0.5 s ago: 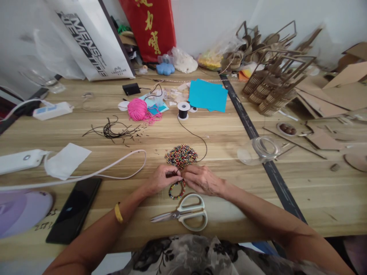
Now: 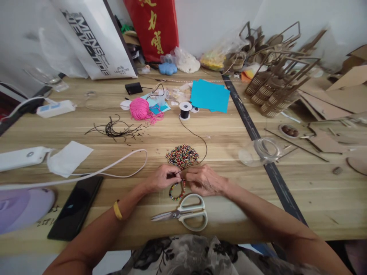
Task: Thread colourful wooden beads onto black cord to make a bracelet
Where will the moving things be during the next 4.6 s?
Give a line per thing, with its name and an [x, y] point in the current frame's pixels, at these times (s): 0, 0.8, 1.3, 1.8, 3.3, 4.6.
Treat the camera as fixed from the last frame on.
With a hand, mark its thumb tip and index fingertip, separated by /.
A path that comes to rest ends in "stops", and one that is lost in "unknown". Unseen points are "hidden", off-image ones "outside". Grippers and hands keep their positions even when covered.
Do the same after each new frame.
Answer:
left hand: [181, 180]/[179, 183] [181, 180]/[180, 183] [183, 178]/[175, 183] [182, 169]/[180, 178] [184, 167]/[181, 179] [185, 178]/[187, 177]
right hand: [193, 182]/[190, 185] [186, 181]/[184, 182] [186, 179]/[185, 183] [184, 179]/[181, 180] [185, 183]/[188, 186] [185, 186]/[187, 187]

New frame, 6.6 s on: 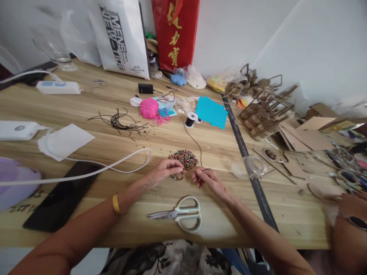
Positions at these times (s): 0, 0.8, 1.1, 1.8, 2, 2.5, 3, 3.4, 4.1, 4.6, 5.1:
white-handled scissors: [178, 214] [177, 216] [198, 209] [202, 187] [201, 179] [201, 177] [204, 189] [202, 189] [199, 185] [197, 185] [195, 182]
left hand: [184, 170]/[183, 170] [181, 162]/[180, 166] [180, 162]/[179, 164] [182, 163]/[182, 161] [181, 165]/[181, 160] [180, 163]/[179, 161] stops
right hand: [197, 171]/[193, 181] [188, 222]/[176, 210] [200, 215]/[189, 200] [198, 204]/[200, 177] [202, 191]/[203, 171] [202, 187]/[201, 170] [213, 197]/[198, 184] [210, 198]/[196, 184] [200, 195]/[193, 182] [198, 195]/[191, 182] [192, 191]/[191, 178]

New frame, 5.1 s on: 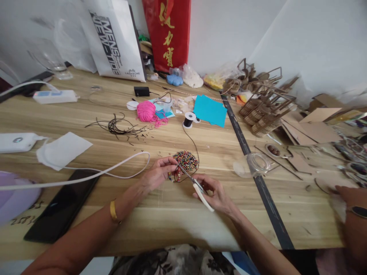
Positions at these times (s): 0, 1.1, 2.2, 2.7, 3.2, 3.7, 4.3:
colourful beaded bracelet: [175, 174] [174, 174] [159, 155] [159, 157] [165, 161] [167, 163] [170, 168]
white-handled scissors: [196, 184] [193, 181] [175, 156] [181, 152] [193, 160] [192, 164] [190, 166]
black cord: [198, 153] [197, 153] [191, 141] [189, 140] [196, 148] stops
left hand: [178, 168]/[176, 165] [177, 166]/[176, 165] [159, 147]/[156, 145] [160, 148]/[158, 148] [168, 154]/[166, 151] [170, 156]/[167, 153] [174, 161]/[172, 158]
right hand: [193, 194]/[191, 180] [188, 190]/[185, 178] [171, 160]/[166, 152] [181, 156]/[177, 147] [194, 167]/[190, 152] [194, 169]/[189, 157] [191, 171]/[187, 159]

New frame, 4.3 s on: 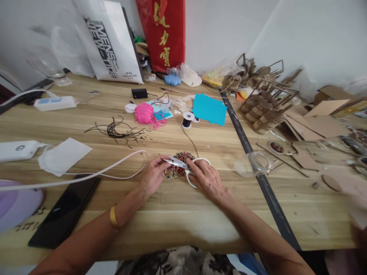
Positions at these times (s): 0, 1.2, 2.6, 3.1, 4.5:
colourful beaded bracelet: [169, 170] [167, 169] [165, 162] [167, 163] [181, 179]
white-handled scissors: [189, 167] [185, 166] [187, 206] stops
black cord: [196, 150] [196, 150] [196, 150] [199, 167] [205, 169]
left hand: [172, 164]/[170, 160] [170, 161]/[168, 159] [166, 157]/[165, 154] [168, 159]/[166, 155] [184, 177]/[182, 171]
right hand: [190, 173]/[185, 161] [186, 171]/[182, 160] [192, 178]/[189, 179] [205, 182]/[200, 183] [187, 182]/[188, 177]

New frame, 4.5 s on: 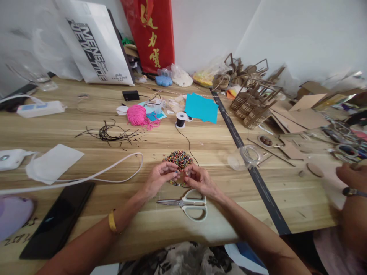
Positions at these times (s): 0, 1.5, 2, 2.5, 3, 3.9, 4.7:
colourful beaded bracelet: [177, 177] [222, 180] stops
left hand: [179, 175]/[177, 169] [179, 170]/[177, 169] [179, 171]/[178, 170] [173, 166]/[172, 164] [165, 159]/[166, 158] [168, 161]/[169, 161] [173, 149]/[175, 146]
right hand: [183, 179]/[184, 175] [250, 184]/[249, 187] [245, 187]/[245, 191] [261, 215]/[253, 213] [201, 176]/[203, 179] [192, 152]/[193, 153] [189, 137]/[187, 137]

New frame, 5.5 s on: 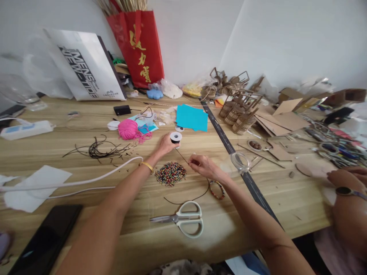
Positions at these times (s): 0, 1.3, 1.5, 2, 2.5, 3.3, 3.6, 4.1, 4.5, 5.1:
white spool of black cord: [175, 140] [170, 131] stops
black cord: [192, 166] hidden hidden hidden [204, 177] [194, 170] stops
left hand: [179, 145]/[177, 136] [173, 136]/[171, 133] [174, 135]/[171, 131] [174, 135]/[170, 130] [171, 141]/[169, 133] [172, 171]/[174, 161] [171, 174]/[174, 163] [170, 175]/[173, 165] [166, 169]/[171, 163] [161, 163]/[166, 159]

